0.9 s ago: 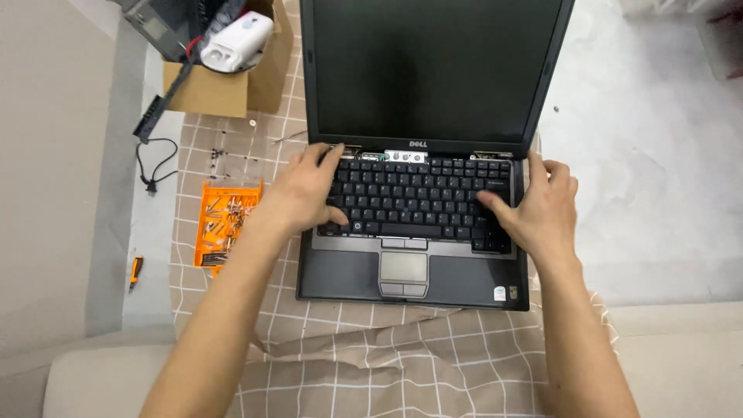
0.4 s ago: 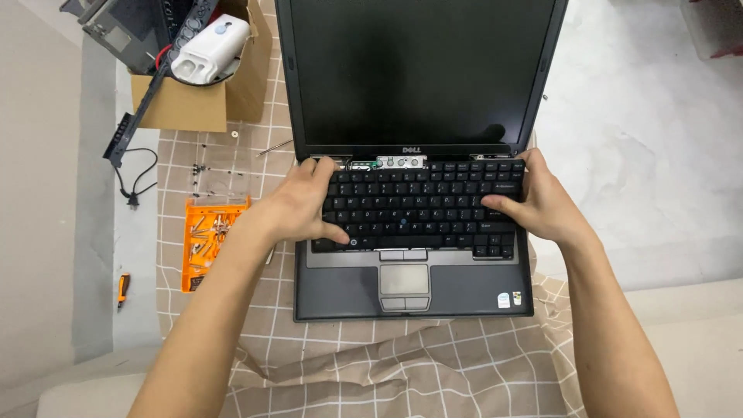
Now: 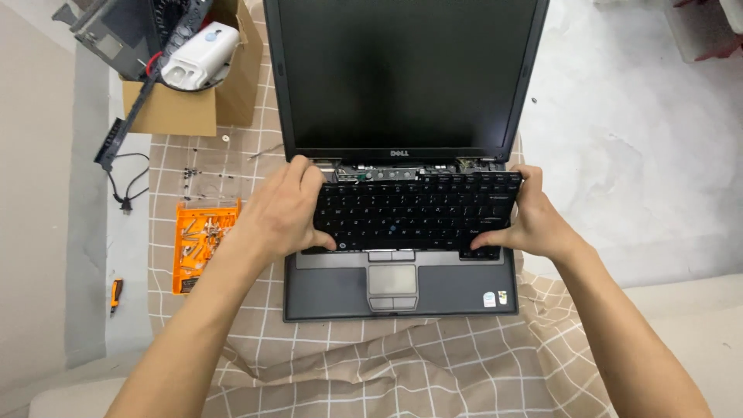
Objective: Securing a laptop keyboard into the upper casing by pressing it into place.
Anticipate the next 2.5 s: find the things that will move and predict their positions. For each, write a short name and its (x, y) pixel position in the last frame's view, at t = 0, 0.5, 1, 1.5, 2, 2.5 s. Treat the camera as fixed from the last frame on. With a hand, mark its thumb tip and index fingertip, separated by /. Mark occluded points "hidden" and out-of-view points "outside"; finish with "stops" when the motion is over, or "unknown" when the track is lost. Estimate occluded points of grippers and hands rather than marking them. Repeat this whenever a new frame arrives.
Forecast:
left hand: (326, 251)/(316, 184) (388, 236)/(398, 160) (436, 204)/(401, 168) (442, 200)/(411, 177) (424, 186)/(406, 160) (397, 219)/(389, 180)
right hand: (465, 239)/(504, 174) (437, 296)/(464, 243) (430, 331)/(426, 265) (429, 330)/(426, 243) (423, 342)/(418, 229) (404, 239)/(407, 187)

